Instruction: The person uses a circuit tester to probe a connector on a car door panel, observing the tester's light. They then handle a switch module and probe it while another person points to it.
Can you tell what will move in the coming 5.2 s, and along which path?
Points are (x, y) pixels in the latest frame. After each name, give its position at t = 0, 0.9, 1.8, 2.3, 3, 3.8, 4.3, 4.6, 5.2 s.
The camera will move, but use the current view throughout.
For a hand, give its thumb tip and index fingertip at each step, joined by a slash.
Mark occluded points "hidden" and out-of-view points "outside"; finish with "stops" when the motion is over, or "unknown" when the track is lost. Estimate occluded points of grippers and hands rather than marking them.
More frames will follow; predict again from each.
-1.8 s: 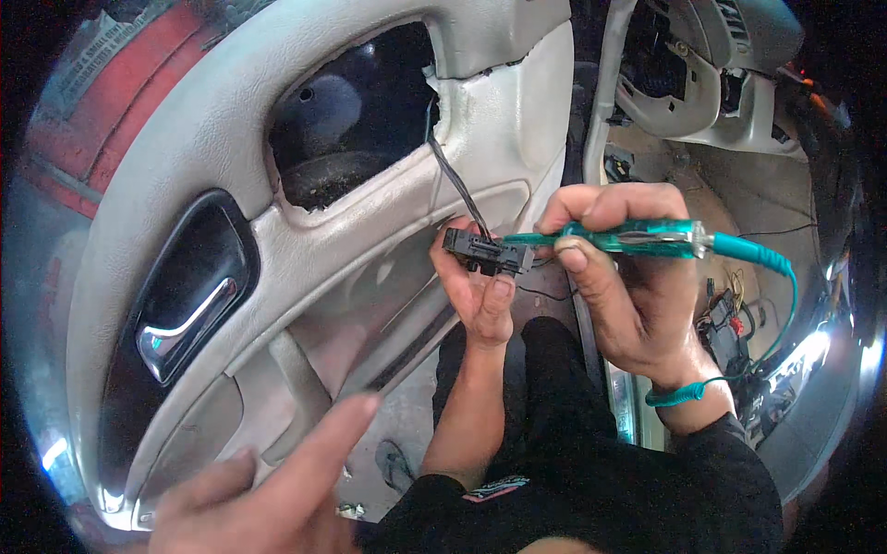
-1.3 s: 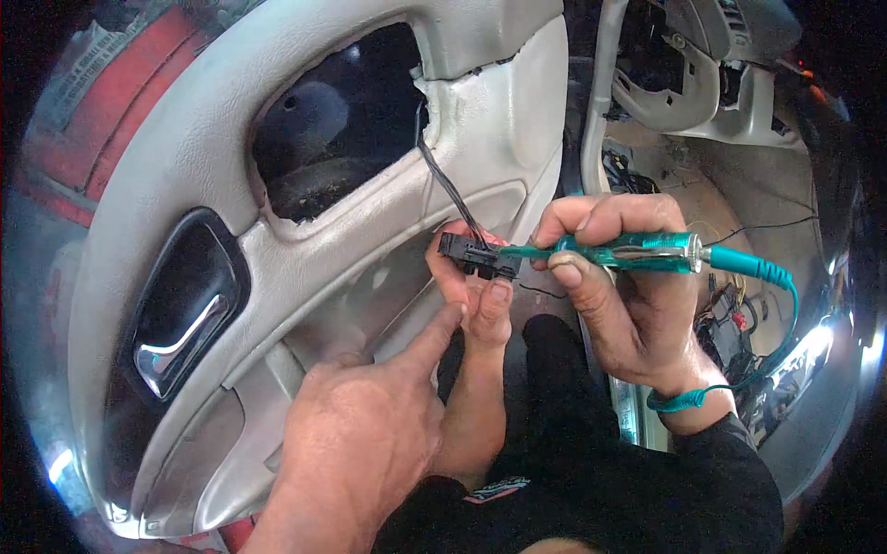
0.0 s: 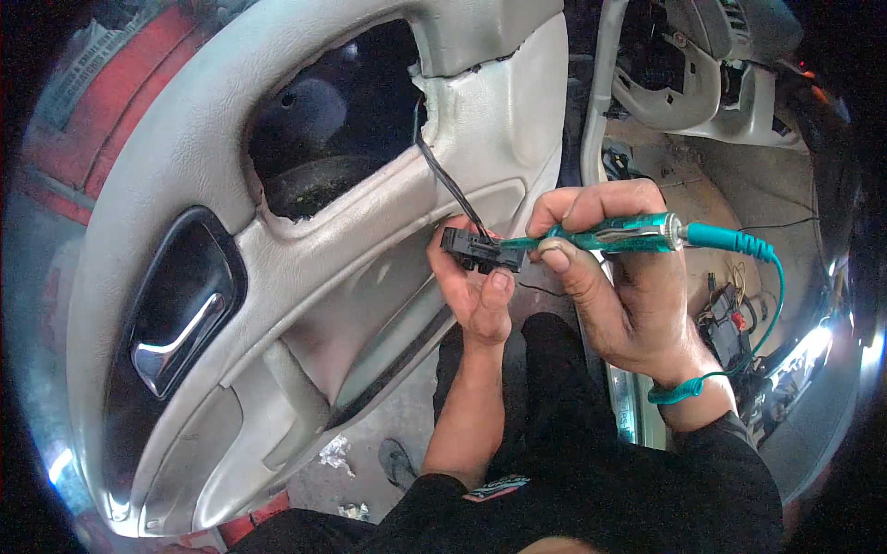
teal circuit tester: (624, 234) (621, 218) (617, 214) (619, 184) (605, 174) (599, 170) (601, 174) (601, 173) (599, 166)
left hand: (497, 282)/(450, 222) (499, 273)/(454, 220) (509, 272)/(459, 214) (552, 278)/(456, 214) (553, 276)/(457, 233) (546, 280)/(447, 231) (525, 271)/(449, 226) (518, 269)/(453, 223) (549, 274)/(452, 224)
right hand: (548, 256)/(572, 216) (553, 241)/(575, 205) (546, 239)/(568, 205) (555, 213)/(571, 177) (541, 209)/(554, 167) (542, 206)/(553, 167) (541, 209)/(553, 169) (541, 207)/(554, 171) (540, 201)/(552, 162)

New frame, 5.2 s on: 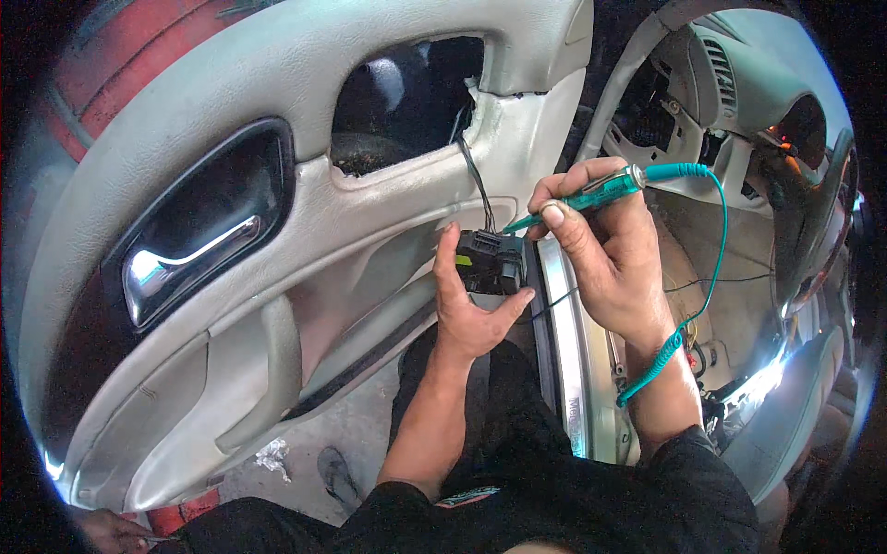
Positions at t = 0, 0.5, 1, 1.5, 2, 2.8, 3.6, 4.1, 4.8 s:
teal circuit tester: (600, 191) (598, 189) (631, 228) (613, 231) (605, 224) (610, 217) (607, 214) (599, 211) (514, 146)
left hand: (529, 288)/(451, 228) (521, 292)/(450, 234) (525, 289)/(442, 232) (522, 292)/(447, 230) (524, 290)/(451, 227) (533, 287)/(462, 236) (535, 295)/(454, 229) (532, 288)/(457, 240) (451, 250)/(429, 222)
right hand: (549, 211)/(563, 182) (546, 211)/(559, 183) (567, 240)/(592, 204) (551, 246)/(575, 212) (544, 241)/(568, 211) (550, 233)/(570, 202) (549, 229)/(570, 205) (544, 227)/(560, 200) (511, 223)/(531, 185)

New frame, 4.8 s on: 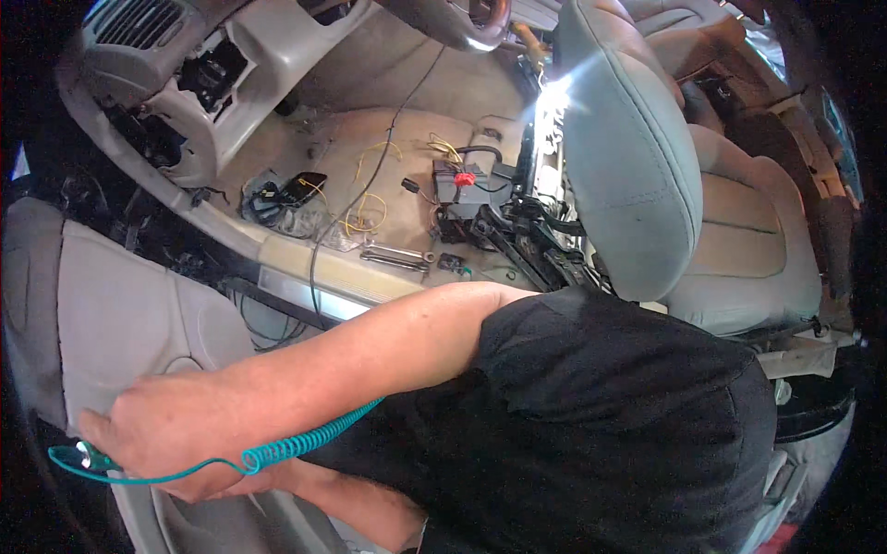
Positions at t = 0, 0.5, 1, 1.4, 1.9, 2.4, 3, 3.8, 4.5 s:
right hand: (151, 475)/(125, 430) (174, 480)/(102, 415) (176, 483)/(102, 414) (180, 493)/(99, 416) (180, 478)/(114, 421) (180, 472)/(106, 410) unknown

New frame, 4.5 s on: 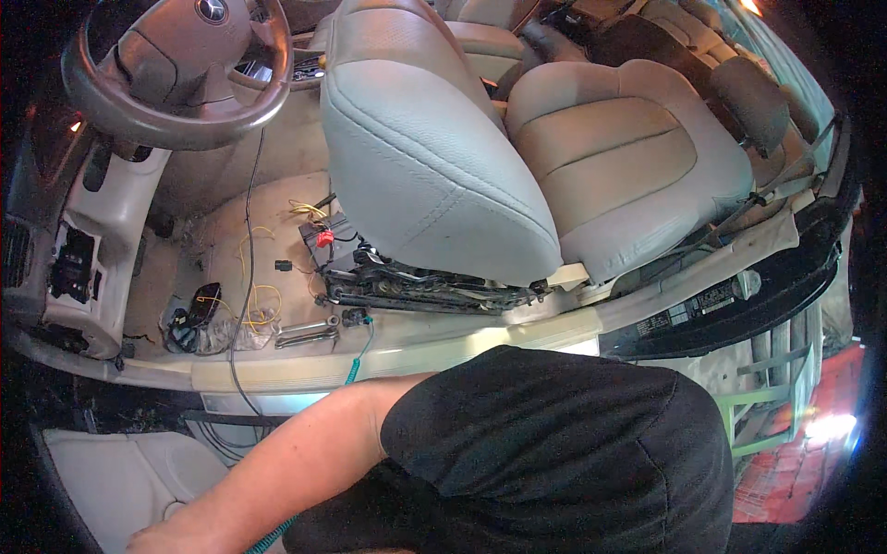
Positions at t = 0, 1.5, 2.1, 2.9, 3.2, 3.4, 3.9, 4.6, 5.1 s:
teal circuit tester: hidden outside (131, 546) (140, 549) (140, 549) (147, 552) (149, 552) stops
black switch module with wired connector: hidden outside (221, 548) (216, 541) (213, 553) outside stops

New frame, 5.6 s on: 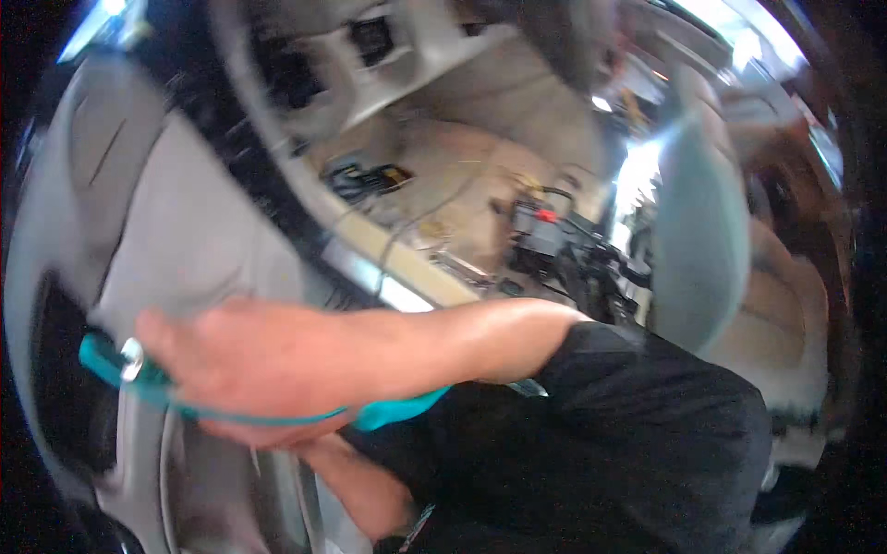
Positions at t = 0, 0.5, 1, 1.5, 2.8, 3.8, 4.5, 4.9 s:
teal circuit tester: (144, 368) (208, 310) (219, 304) (217, 295) (125, 335) (220, 297) (234, 299) (243, 300)
black switch module with wired connector: (256, 368) (250, 366) (276, 364) (273, 362) hidden (258, 375) stops
left hand: (231, 348)/(233, 359) (275, 356)/(218, 356) (322, 343)/(230, 369) (322, 346)/(227, 366) (232, 365)/(207, 351) (282, 374)/(216, 373) (284, 378)/(217, 373) (285, 383)/(218, 374)
right hand: (205, 399)/(185, 348) (216, 371)/(212, 323) (215, 359)/(204, 317) (215, 352)/(207, 319) (176, 375)/(162, 318) (216, 351)/(204, 319) unknown

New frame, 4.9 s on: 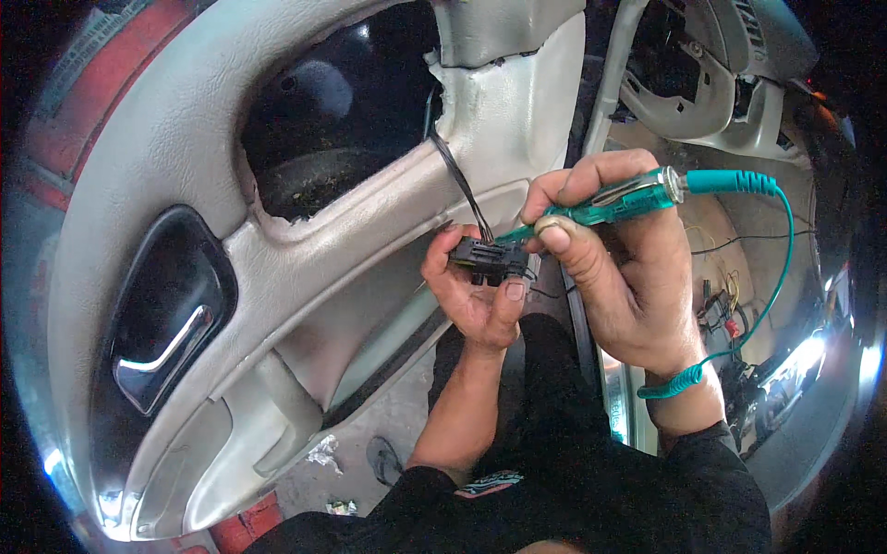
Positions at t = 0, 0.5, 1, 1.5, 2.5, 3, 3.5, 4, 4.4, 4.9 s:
teal circuit tester: (619, 201) (622, 203) (608, 190) (606, 182) (609, 162) (598, 159) (596, 160) (593, 160) stops
black switch module with wired connector: (491, 260) (495, 262) (494, 258) (496, 256) (508, 253) stops
left hand: (516, 284)/(442, 230) (521, 285)/(445, 233) (515, 277)/(451, 228) (537, 279)/(455, 225) (524, 290)/(456, 215) (539, 287)/(459, 221) (533, 281)/(453, 218) (525, 277)/(461, 221) (516, 268)/(467, 216) (536, 279)/(466, 215)
right hand: (548, 232)/(568, 185) (549, 234)/(567, 191) (536, 217)/(554, 193) (535, 214)/(556, 180) (545, 200)/(559, 161) (538, 192)/(556, 165) (534, 195)/(550, 165) (533, 196)/(549, 165) (539, 194)/(552, 162) (539, 187)/(552, 162)

